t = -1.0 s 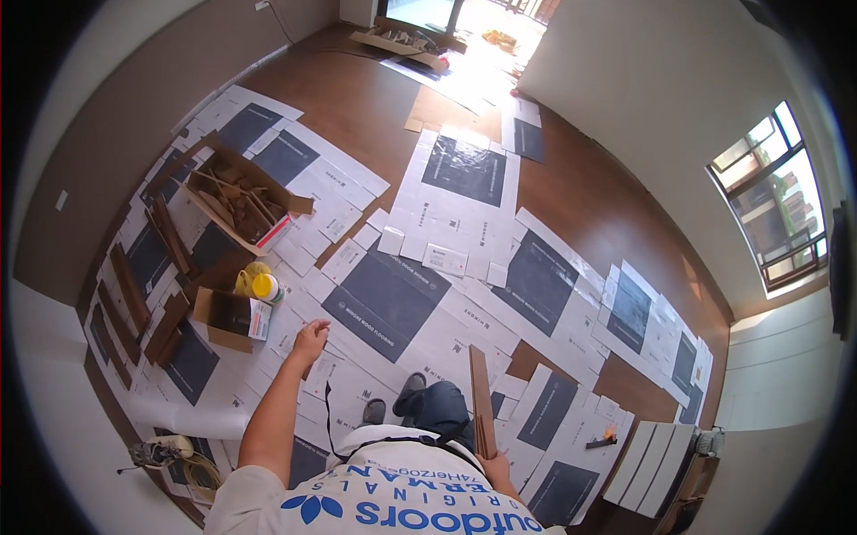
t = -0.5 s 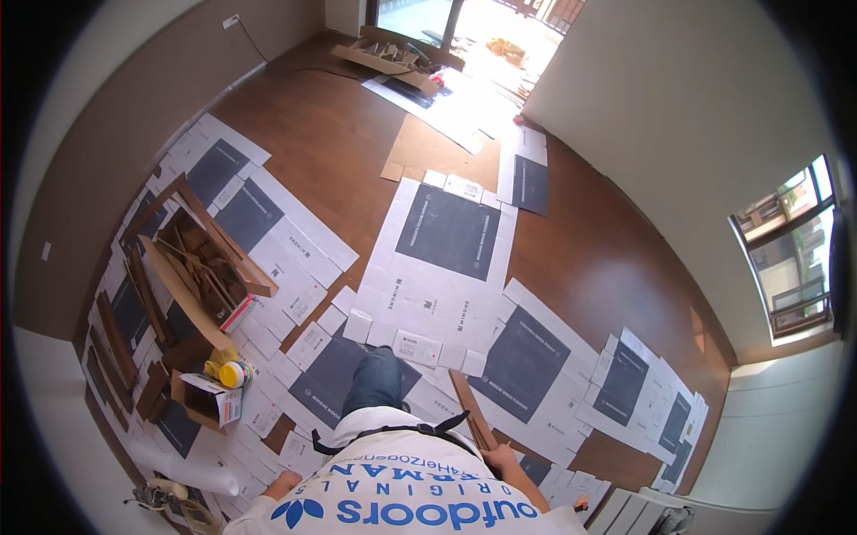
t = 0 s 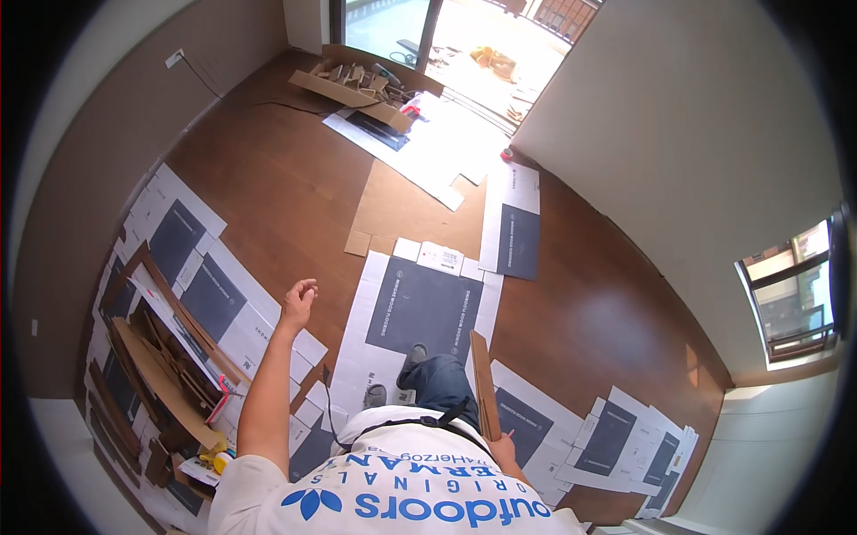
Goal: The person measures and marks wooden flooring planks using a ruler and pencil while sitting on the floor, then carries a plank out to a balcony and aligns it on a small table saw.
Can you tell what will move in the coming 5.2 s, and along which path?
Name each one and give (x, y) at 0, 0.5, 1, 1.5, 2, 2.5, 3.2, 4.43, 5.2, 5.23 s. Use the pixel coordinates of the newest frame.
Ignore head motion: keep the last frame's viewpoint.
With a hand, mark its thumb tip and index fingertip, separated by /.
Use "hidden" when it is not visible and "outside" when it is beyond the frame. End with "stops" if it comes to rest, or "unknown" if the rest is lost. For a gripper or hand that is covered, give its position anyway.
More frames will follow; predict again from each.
long brown flooring plank: (487, 401) (521, 229) (531, 83) (533, 7) outside outside (516, 42) stops
short brown plank piece: hidden hidden (536, 91) (536, 15) outside (521, 7) (523, 46) hidden hidden hidden
pencil: (510, 435) (545, 248) (549, 94) (544, 17) outside (531, 9) (530, 45) stops
left hand: (307, 296)/(310, 288) (351, 322)/(350, 326) (405, 61)/(405, 60) (455, 46)/(453, 49) (478, 11)/(477, 12) (505, 39)/(499, 43) (497, 32)/(498, 32) (503, 42)/(506, 38) stops
right hand: (479, 437)/(493, 436) (523, 249)/(533, 256) (531, 94)/(538, 98) (532, 18)/(538, 20) outside (522, 10)/(528, 8) (526, 48)/(530, 47) stops

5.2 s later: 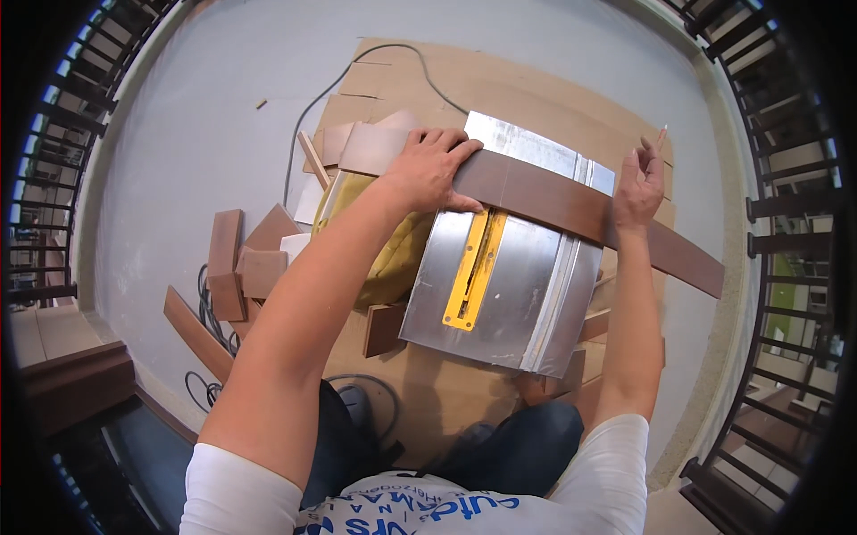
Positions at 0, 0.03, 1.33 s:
pencil: (659, 140) (681, 172) hidden
right hand: (631, 156)/(641, 148) (648, 181)/(661, 169) (628, 241)/(631, 237)

